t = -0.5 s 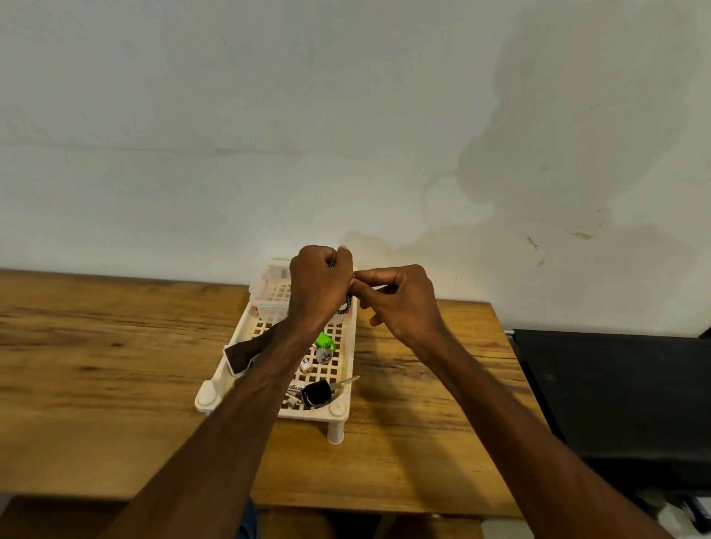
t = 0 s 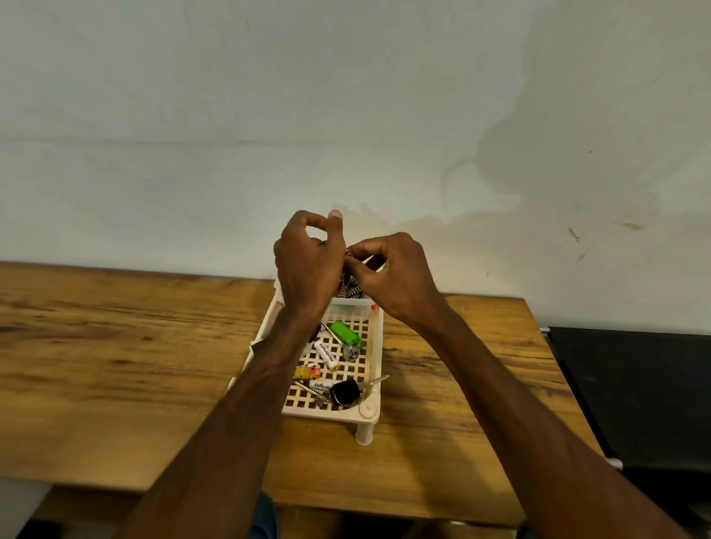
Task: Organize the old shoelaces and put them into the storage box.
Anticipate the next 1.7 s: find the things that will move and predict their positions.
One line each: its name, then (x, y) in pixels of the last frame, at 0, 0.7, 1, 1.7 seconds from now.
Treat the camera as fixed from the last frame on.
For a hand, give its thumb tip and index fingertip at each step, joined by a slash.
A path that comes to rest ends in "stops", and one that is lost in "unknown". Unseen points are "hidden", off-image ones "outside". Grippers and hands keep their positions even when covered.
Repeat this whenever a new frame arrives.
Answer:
black-and-white patterned shoelace: (348, 270) (338, 257) (322, 273) (330, 285)
left hand: (332, 208)/(330, 226) (338, 241)/(340, 236) (318, 256)/(314, 263) (313, 280)/(297, 270)
right hand: (344, 257)/(338, 257) (350, 251)/(352, 258) (364, 250)/(363, 256) (370, 264)/(364, 263)

